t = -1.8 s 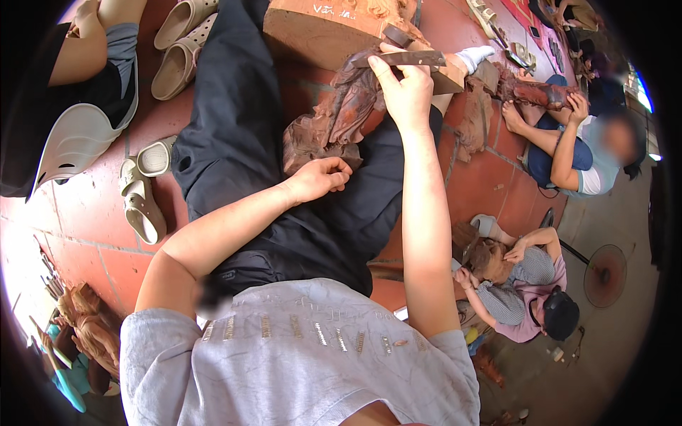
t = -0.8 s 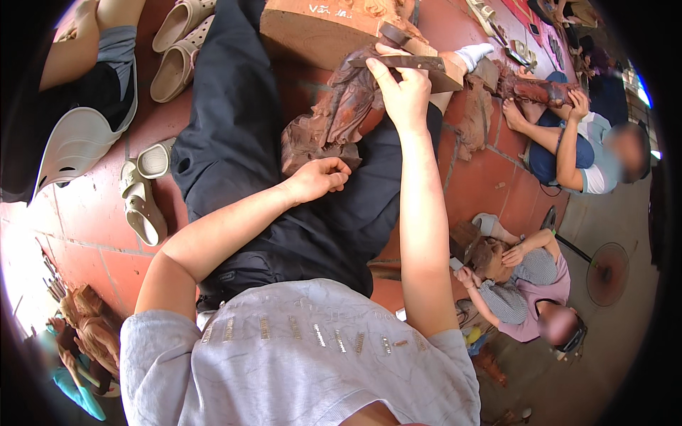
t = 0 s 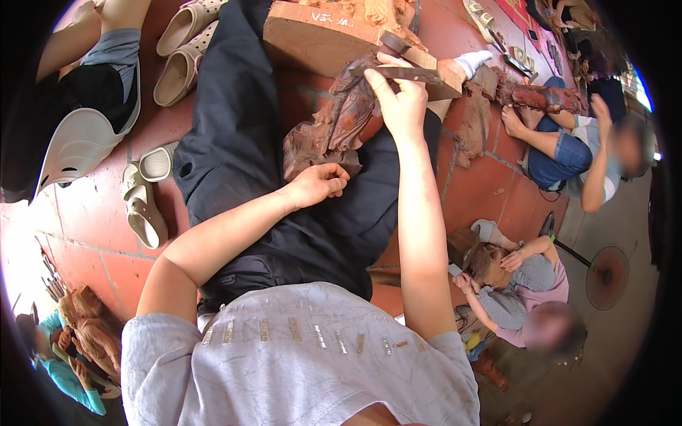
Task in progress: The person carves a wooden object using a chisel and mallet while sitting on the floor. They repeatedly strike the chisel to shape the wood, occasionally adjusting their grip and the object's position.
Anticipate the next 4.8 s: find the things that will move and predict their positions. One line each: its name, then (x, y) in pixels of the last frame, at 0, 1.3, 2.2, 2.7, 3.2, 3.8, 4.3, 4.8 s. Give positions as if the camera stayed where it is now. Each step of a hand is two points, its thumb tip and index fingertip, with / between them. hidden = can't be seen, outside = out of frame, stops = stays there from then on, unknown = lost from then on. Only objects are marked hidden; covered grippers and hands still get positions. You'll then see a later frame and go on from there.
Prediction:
flat metal scraper blade: (405, 73) (404, 64) (411, 55) (386, 58) (407, 49) (410, 53) (405, 82) (415, 66)
right hand: (367, 71)/(375, 67) (367, 67)/(378, 56) (371, 59)/(381, 54) (358, 63)/(370, 63) (369, 57)/(377, 60) (378, 57)/(387, 57) (374, 74)/(380, 70) (374, 67)/(382, 62)

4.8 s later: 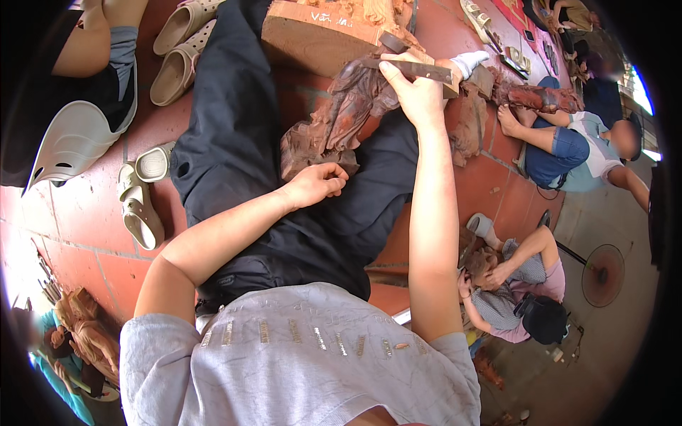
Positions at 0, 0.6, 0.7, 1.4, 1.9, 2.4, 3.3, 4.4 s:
flat metal scraper blade: (416, 69) (414, 72) (402, 78) (394, 72) (413, 59) (394, 63) (419, 69) (404, 60)

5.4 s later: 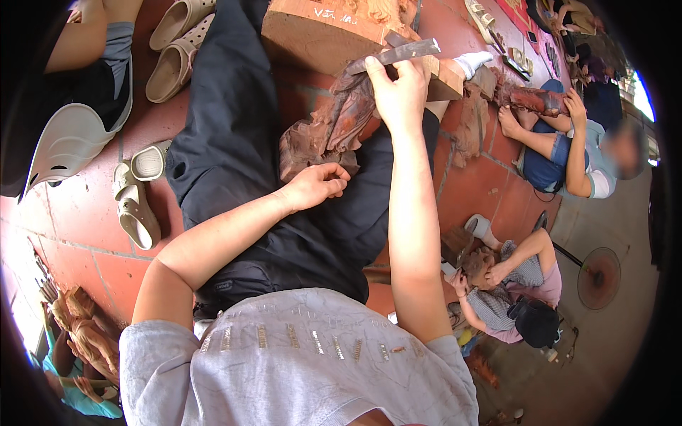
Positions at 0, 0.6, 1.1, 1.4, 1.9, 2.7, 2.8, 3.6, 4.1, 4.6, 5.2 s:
flat metal scraper blade: (400, 54) (393, 56) (414, 49) (410, 50) (399, 55) (406, 61) (417, 60) (402, 64) (420, 60) (395, 54) (392, 54)

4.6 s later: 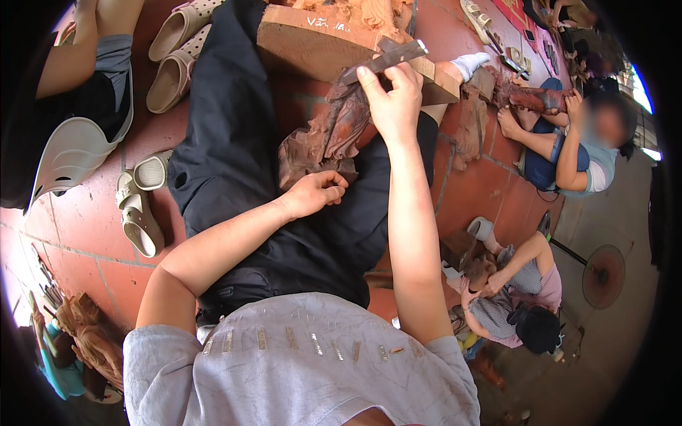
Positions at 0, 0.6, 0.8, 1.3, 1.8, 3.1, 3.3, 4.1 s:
flat metal scraper blade: (389, 60) (386, 59) (412, 55) (457, 97) (448, 133) (428, 101) (439, 90) (432, 80)
right hand: (364, 68)/(375, 71) (361, 66)/(372, 65) (373, 61)/(382, 66) (439, 86)/(440, 81) (430, 111)/(437, 114) (394, 98)/(402, 96) (399, 88)/(404, 93) (393, 88)/(399, 91)

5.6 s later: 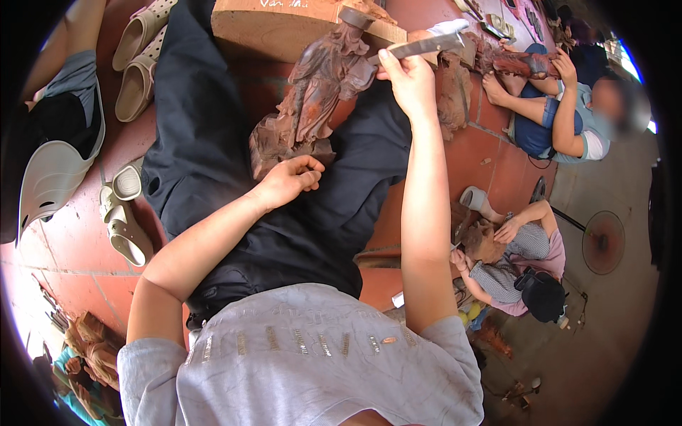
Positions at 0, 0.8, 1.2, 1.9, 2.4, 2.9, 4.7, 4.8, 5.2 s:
flat metal scraper blade: (421, 47) (434, 70) (416, 93) (416, 74) (415, 51) (415, 66) (306, 163) (305, 162) (318, 140)
left hand: (318, 175)/(322, 172) (317, 175)/(321, 172) (317, 175)/(321, 172) (318, 176)/(322, 173) (318, 173)/(322, 171) (317, 176)/(321, 174) (309, 149)/(306, 169) (306, 145)/(303, 162) unknown
right hand: (377, 54)/(377, 57) (398, 70)/(397, 70) (376, 90)/(384, 89) (380, 81)/(383, 79) (378, 73)/(379, 70) (381, 78)/(379, 72) (297, 133)/(305, 119) (298, 135)/(305, 123) (317, 129)/(322, 121)

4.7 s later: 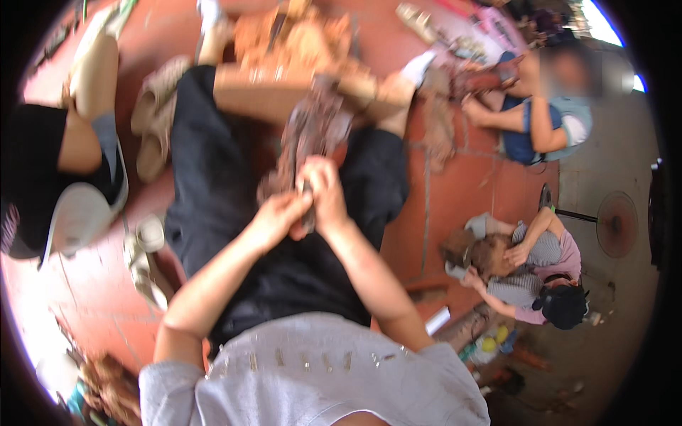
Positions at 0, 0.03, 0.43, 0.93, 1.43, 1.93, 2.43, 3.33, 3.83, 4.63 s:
flat metal scraper blade: (309, 208) (308, 207) (317, 187) (301, 200) (300, 199) (301, 212) (304, 217) (302, 205) (298, 212) (297, 204)
left hand: (310, 195)/(310, 213) (306, 192)/(306, 207) (62, 105)/(58, 87) (300, 191)/(305, 207) (304, 206)/(303, 208) (307, 215)/(305, 216) (310, 219)/(308, 221) (303, 208)/(309, 216) (299, 209)/(305, 220) (296, 205)/(303, 216)
right hand: (300, 183)/(305, 170) (301, 185)/(305, 173) (315, 177)/(318, 170) (313, 182)/(310, 166) (308, 188)/(306, 174) (312, 193)/(310, 183) (313, 197)/(308, 186) (311, 190)/(307, 178) stops

